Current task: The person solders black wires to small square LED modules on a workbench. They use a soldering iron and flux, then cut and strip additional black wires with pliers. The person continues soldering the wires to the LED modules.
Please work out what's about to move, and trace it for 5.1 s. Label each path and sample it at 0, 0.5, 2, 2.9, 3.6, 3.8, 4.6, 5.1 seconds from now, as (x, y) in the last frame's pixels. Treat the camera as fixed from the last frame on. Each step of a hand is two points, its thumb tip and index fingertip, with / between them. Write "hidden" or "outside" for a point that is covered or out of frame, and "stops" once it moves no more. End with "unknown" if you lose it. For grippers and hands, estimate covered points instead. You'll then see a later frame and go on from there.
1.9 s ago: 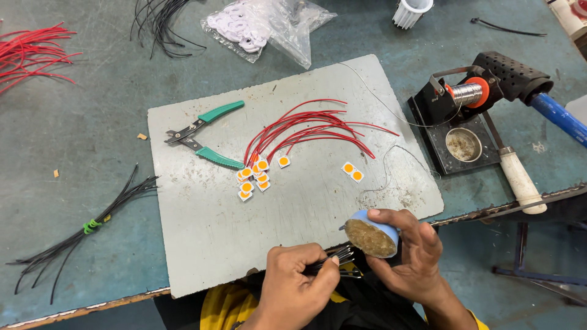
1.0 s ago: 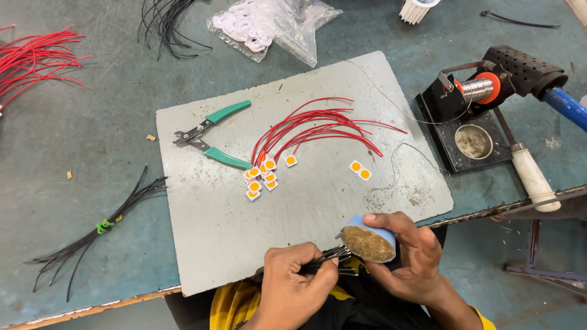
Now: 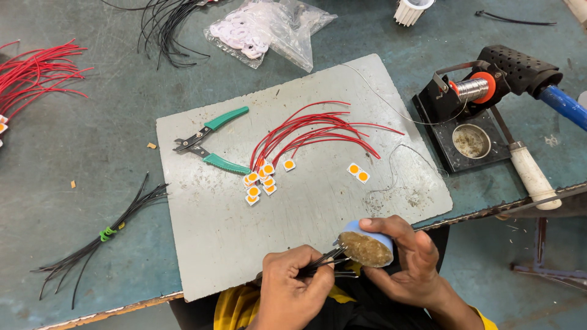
small blue tub of flux: (366, 247) (367, 242) (361, 251) (369, 238) (363, 246) (363, 245) (372, 236) (370, 238)
loose bunch of black wires: (316, 265) (313, 264) (306, 266) (303, 262) (307, 259) (307, 261) (304, 254) (305, 254)
left hand: (324, 264)/(324, 269) (319, 266)/(317, 273) (316, 268)/(309, 279) (318, 261)/(310, 274) (329, 254)/(314, 269) (330, 255)/(316, 270) (325, 249)/(316, 257) (323, 255)/(318, 260)
right hand: (362, 262)/(422, 233) (363, 259)/(422, 229) (359, 268)/(397, 237) (364, 253)/(428, 226) (362, 261)/(420, 234) (362, 261)/(419, 232) (369, 252)/(431, 219) (366, 255)/(428, 221)

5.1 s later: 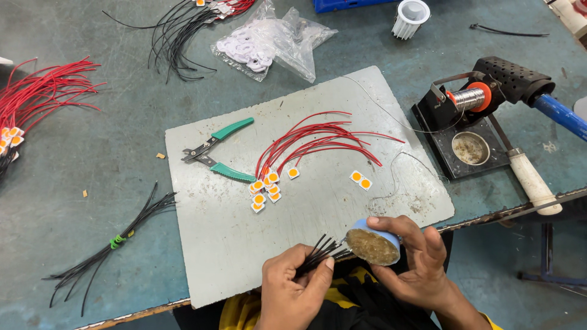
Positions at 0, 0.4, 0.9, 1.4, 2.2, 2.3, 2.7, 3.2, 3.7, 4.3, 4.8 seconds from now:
small blue tub of flux: (373, 244) (367, 251) (363, 250) (362, 248) (362, 248) (360, 250) (364, 241) (370, 241) (400, 157) (425, 197) (416, 190)
loose bunch of black wires: (310, 261) (314, 261) (315, 262) (315, 260) (313, 259) (313, 259) (313, 257) (308, 252) (77, 318) (184, 284) (192, 278)
left hand: (328, 262)/(323, 267) (333, 259)/(331, 264) (335, 261)/(324, 273) (334, 259)/(323, 273) (332, 259)/(320, 271) (330, 259)/(320, 271) (330, 258)/(318, 270) (320, 264)/(314, 270) (143, 281)/(126, 272) (212, 258)/(203, 257) (229, 260)/(225, 257)
right hand: (370, 261)/(429, 226) (367, 267)/(421, 234) (361, 267)/(415, 238) (362, 262)/(415, 244) (362, 261)/(414, 243) (361, 262)/(413, 246) (363, 257)/(409, 234) (373, 259)/(431, 208) (395, 177)/(452, 111) (422, 215)/(463, 165) (570, 104)/outside

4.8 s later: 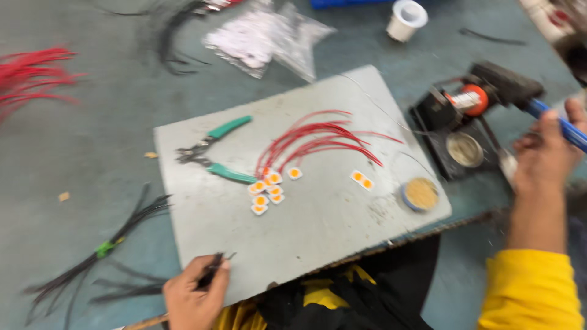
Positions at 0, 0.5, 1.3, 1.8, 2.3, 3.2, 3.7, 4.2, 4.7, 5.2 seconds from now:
loose bunch of black wires: (183, 284) (192, 268) (210, 278) (201, 286) (198, 292) (216, 300) (218, 300) stops
blue-handled soldering iron: (541, 111) (497, 170) (287, 197) (268, 212) (257, 196) (303, 232) (355, 233) (320, 245) (327, 245) (316, 251)
square LED module with red wire: hidden hidden (261, 186) (254, 218) (253, 219) (266, 257) stops
bunch of LED modules with red wires: (267, 191) (267, 191) (264, 230) (237, 236) stops
left hand: (224, 264)/(218, 261) (244, 245)/(239, 245) (268, 275)/(261, 261) (253, 274)/(246, 266) (250, 279)/(241, 269) (277, 294)/(260, 294) (268, 282)/(260, 293) stops
right hand: (551, 110)/(573, 100) (518, 186)/(513, 159) (300, 220)/(289, 201) (284, 226)/(270, 207) (260, 223)/(259, 200) (316, 239)/(306, 221) (377, 227)/(372, 213) (338, 243)/(337, 234) (347, 246)/(343, 235) (337, 249)/(336, 241)

